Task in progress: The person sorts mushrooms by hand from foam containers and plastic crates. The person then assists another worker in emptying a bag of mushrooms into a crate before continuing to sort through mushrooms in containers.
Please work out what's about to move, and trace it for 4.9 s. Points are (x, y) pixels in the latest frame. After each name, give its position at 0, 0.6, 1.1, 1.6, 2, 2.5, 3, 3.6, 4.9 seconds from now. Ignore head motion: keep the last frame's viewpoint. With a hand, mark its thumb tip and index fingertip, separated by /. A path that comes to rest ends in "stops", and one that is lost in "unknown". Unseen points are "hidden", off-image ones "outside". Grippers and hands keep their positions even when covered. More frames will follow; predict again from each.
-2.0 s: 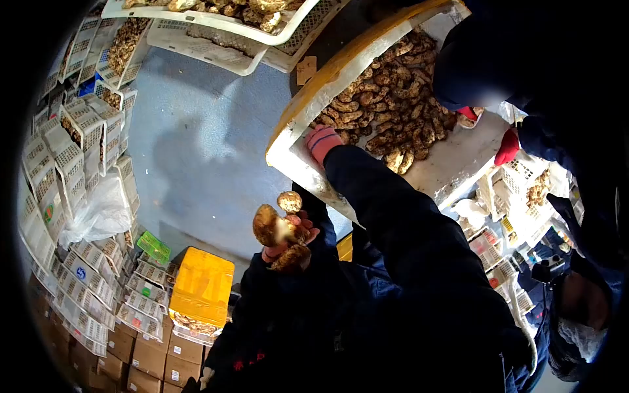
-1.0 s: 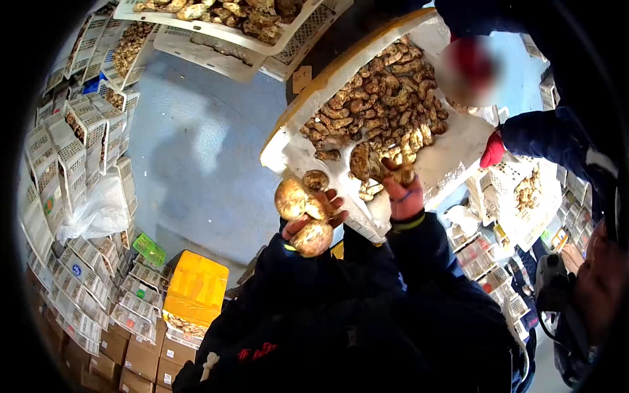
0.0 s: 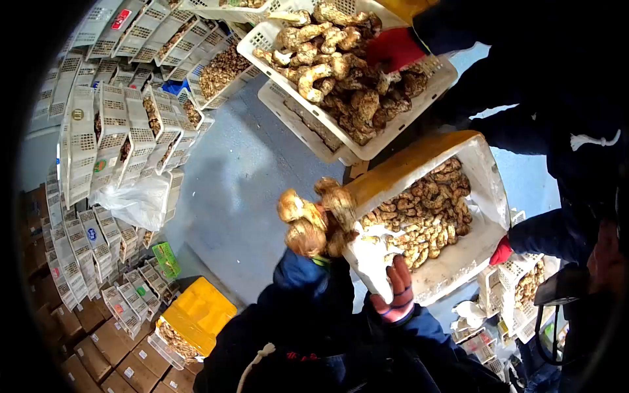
bunch of brown mushrooms: (314, 220) (273, 52) (329, 72) (329, 87) (283, 74) (286, 65) (286, 65) (286, 65) hidden
left hand: (310, 209)/(332, 204) (283, 52)/(256, 61) (341, 66)/(333, 70) (338, 101)/(327, 101) (272, 53)/(285, 57) (308, 127)/(324, 128) (346, 283)/(360, 279) (366, 285)/(372, 273) (391, 265)/(404, 258)
right hand: (374, 296)/(390, 270) (388, 289)/(398, 272) (402, 289)/(407, 276) (400, 287)/(402, 277) (402, 284)/(404, 276) (407, 280)/(409, 273) (379, 211)/(381, 205) (376, 226)/(383, 230) (430, 247)/(433, 235)

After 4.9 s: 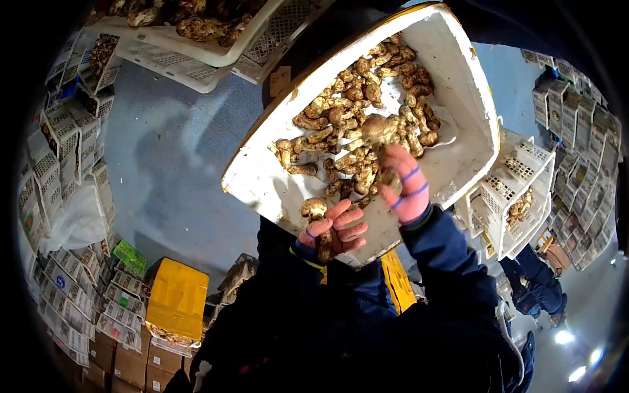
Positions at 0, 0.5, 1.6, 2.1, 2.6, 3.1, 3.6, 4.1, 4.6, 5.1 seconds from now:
bunch of large brown mushrooms: (318, 224) (304, 204) (267, 236) (288, 220) (275, 230) (259, 250) (255, 252) (259, 261) (281, 263) (272, 305)
large thick-stemmed mushroom: (381, 149) (301, 192) (249, 233) (270, 217) (244, 223) (231, 243) (228, 244) (231, 251) (261, 255) (240, 298)
round-capped brown mushroom: hidden hidden (353, 107) (347, 164) (300, 246) (284, 268) (282, 271) (286, 278) hidden hidden
brown mushroom: hidden hidden hidden hidden hidden hidden hidden (342, 185) (333, 284) (305, 326)
left hand: (326, 222)/(347, 202) (309, 222)/(327, 193) (277, 248)/(289, 226) (295, 228)/(306, 208) (263, 253)/(284, 227) (250, 268)/(273, 244) (245, 271)/(267, 249) (253, 276)/(286, 252) (280, 279)/(305, 258) (262, 303)/(291, 306)
right hand: (385, 184)/(387, 163) (385, 115)/(391, 104) (350, 105)/(365, 98) (352, 187)/(356, 178) (389, 175)/(394, 167) (384, 156)/(399, 152) (360, 177)/(363, 172) (347, 187)/(348, 183) (344, 292)/(347, 270) (346, 212)/(349, 211)

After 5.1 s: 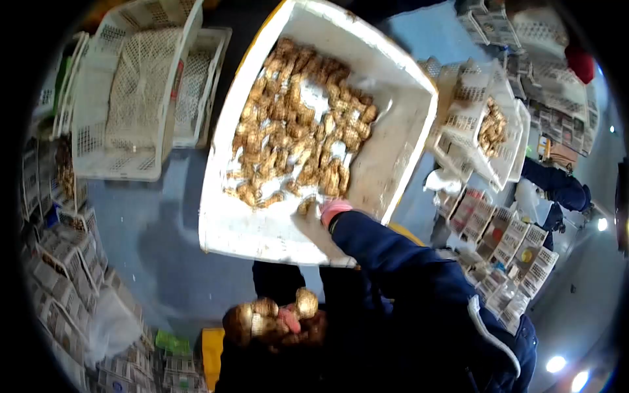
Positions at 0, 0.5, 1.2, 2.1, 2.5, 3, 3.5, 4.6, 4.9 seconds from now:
bunch of large brown mushrooms: (275, 320) (263, 290) (290, 219) (287, 213) (279, 208) (286, 206) (296, 213) (283, 221) (290, 218)
large thick-stemmed mushroom: (246, 323) (234, 291) (252, 217) (251, 219) (246, 213) (252, 207) (264, 214) (247, 223) (256, 223)
brown mushroom: (313, 329) (305, 306) hidden hidden hidden hidden hidden hidden hidden
dark-capped mushroom: hidden (327, 189) (307, 237) (303, 236) (292, 233) (299, 226) (311, 232) (295, 246) (304, 240)
small handful of mushrooms: hidden hidden hidden hidden hidden hidden hidden (328, 66) (297, 61)
left hand: (266, 321)/(292, 315) (257, 299)/(280, 288) (306, 216)/(331, 211) (292, 222)/(302, 203) (286, 224)/(294, 201) (290, 210)/(302, 197) (295, 213)/(311, 205) (285, 229)/(298, 212) (288, 223)/(304, 212)
right hand: (328, 213)/(331, 211) (337, 206)/(334, 195) (374, 163)/(376, 130) (309, 55)/(310, 42) (314, 72)/(311, 47) (310, 60)/(297, 51) (307, 61)/(297, 53) (325, 61)/(322, 60) (297, 53)/(297, 46)

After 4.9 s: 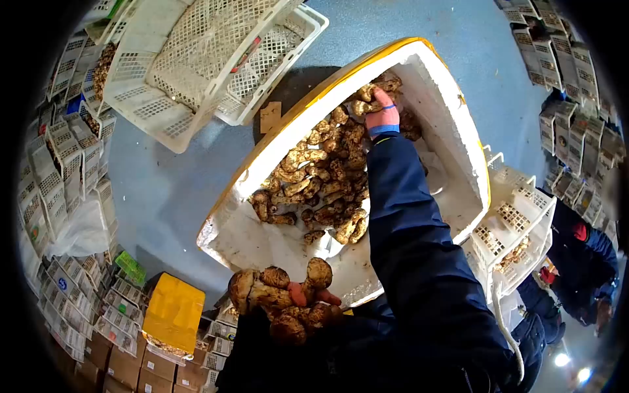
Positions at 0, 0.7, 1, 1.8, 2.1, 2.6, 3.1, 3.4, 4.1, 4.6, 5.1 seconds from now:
bunch of large brown mushrooms: (283, 299) (290, 300) (272, 311) (285, 332) (138, 139) (174, 60) (183, 60) (183, 60) hidden hidden hidden
large thick-stemmed mushroom: (251, 292) (256, 294) (233, 301) (244, 327) (112, 120) hidden hidden hidden hidden hidden hidden
dark-capped mushroom: (287, 329) (298, 330) (278, 341) (308, 358) (159, 147) hidden hidden hidden hidden hidden hidden
small handful of mushrooms: (369, 98) (376, 99) (401, 156) (370, 306) (219, 131) (187, 73) (191, 84) (191, 84) hidden hidden hidden
bunch of slender brown mushrooms: hidden hidden hidden hidden hidden hidden hidden hidden (287, 238) (242, 279) (241, 280)
left hand: (279, 306)/(298, 303) (292, 315)/(311, 299) (267, 344)/(294, 327) (290, 362)/(317, 344) (138, 168)/(161, 154) (157, 62)/(166, 73) (214, 249)/(236, 248) (271, 277)/(283, 268) (283, 248)/(300, 222) (244, 279)/(257, 277) (242, 283)/(259, 279)
right hand: (373, 99)/(377, 89) (400, 91)/(381, 78) (427, 162)/(397, 140) (411, 356)/(390, 343) (185, 105)/(172, 100) (169, 54)/(183, 54) (404, 202)/(419, 200) (410, 183)/(430, 182) (336, 224)/(349, 206) (381, 174)/(387, 166) (310, 183)/(318, 177)

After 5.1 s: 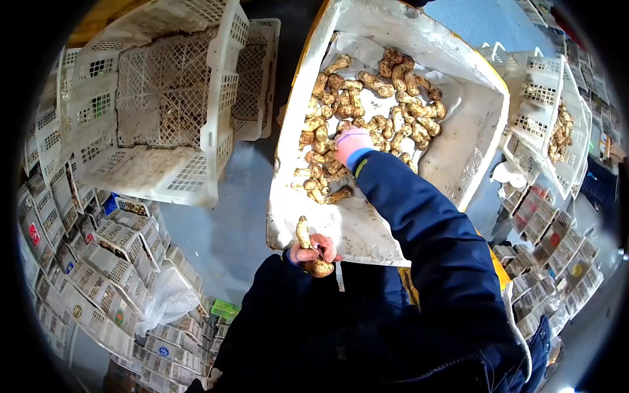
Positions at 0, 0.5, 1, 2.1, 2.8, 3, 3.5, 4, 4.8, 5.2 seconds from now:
bunch of slender brown mushrooms: (312, 253) (311, 253) (311, 239) (314, 251) (314, 252) (313, 253) (313, 253) (313, 252) (312, 265) (309, 251)
dark-capped mushroom: hidden (346, 92) (348, 128) (319, 239) (319, 239) (319, 239) (317, 240) (319, 240) (317, 252) (311, 234)
left hand: (313, 256)/(327, 247) (313, 257)/(327, 249) (317, 239)/(326, 200) (310, 260)/(335, 232) (307, 262)/(339, 234) (307, 264)/(338, 235) (305, 263)/(337, 236) (305, 264)/(338, 238) (312, 277)/(332, 246) (307, 260)/(327, 231)
right hand: (340, 149)/(346, 141) (346, 97)/(357, 81) (346, 132)/(352, 107) (394, 157)/(396, 137) (413, 123)/(430, 116) (409, 132)/(427, 128) (402, 130)/(396, 133) (396, 163)/(404, 156) (336, 173)/(332, 172) (348, 226)/(353, 196)

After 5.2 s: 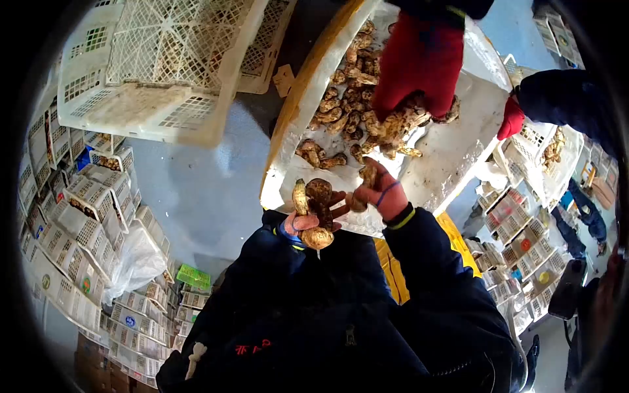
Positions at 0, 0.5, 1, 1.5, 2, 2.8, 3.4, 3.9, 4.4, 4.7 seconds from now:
bunch of slender brown mushrooms: (314, 211) (314, 225) (306, 214) (302, 217) (301, 218) (326, 208) (227, 199) (148, 42) (193, 46) (193, 46)
slender brown mushroom: (365, 187) (329, 227) (320, 214) (318, 216) (320, 221) hidden hidden hidden hidden hidden
slender brown mushroom: hidden hidden hidden hidden (397, 126) (374, 231) (206, 271) hidden hidden hidden
white liner sheet: (418, 142) (418, 142) (418, 142) (418, 142) (418, 142) (418, 142) (418, 142) (403, 148) (401, 138) (401, 133)
left hand: (314, 221)/(334, 192) (308, 236)/(344, 216) (297, 222)/(331, 201) (295, 223)/(330, 209) (296, 228)/(331, 212) (313, 218)/(345, 192) (154, 267)/(204, 181) (95, 90)/(140, 59) (314, 162)/(305, 159) (321, 152)/(314, 148)
right hand: (357, 190)/(362, 161) (357, 174)/(370, 146) (421, 123)/(428, 113) (429, 145)/(427, 141) (392, 128)/(398, 124) (377, 226)/(378, 201) (344, 271)/(380, 202) (416, 169)/(415, 166) (392, 179)/(397, 175) (385, 184)/(388, 182)

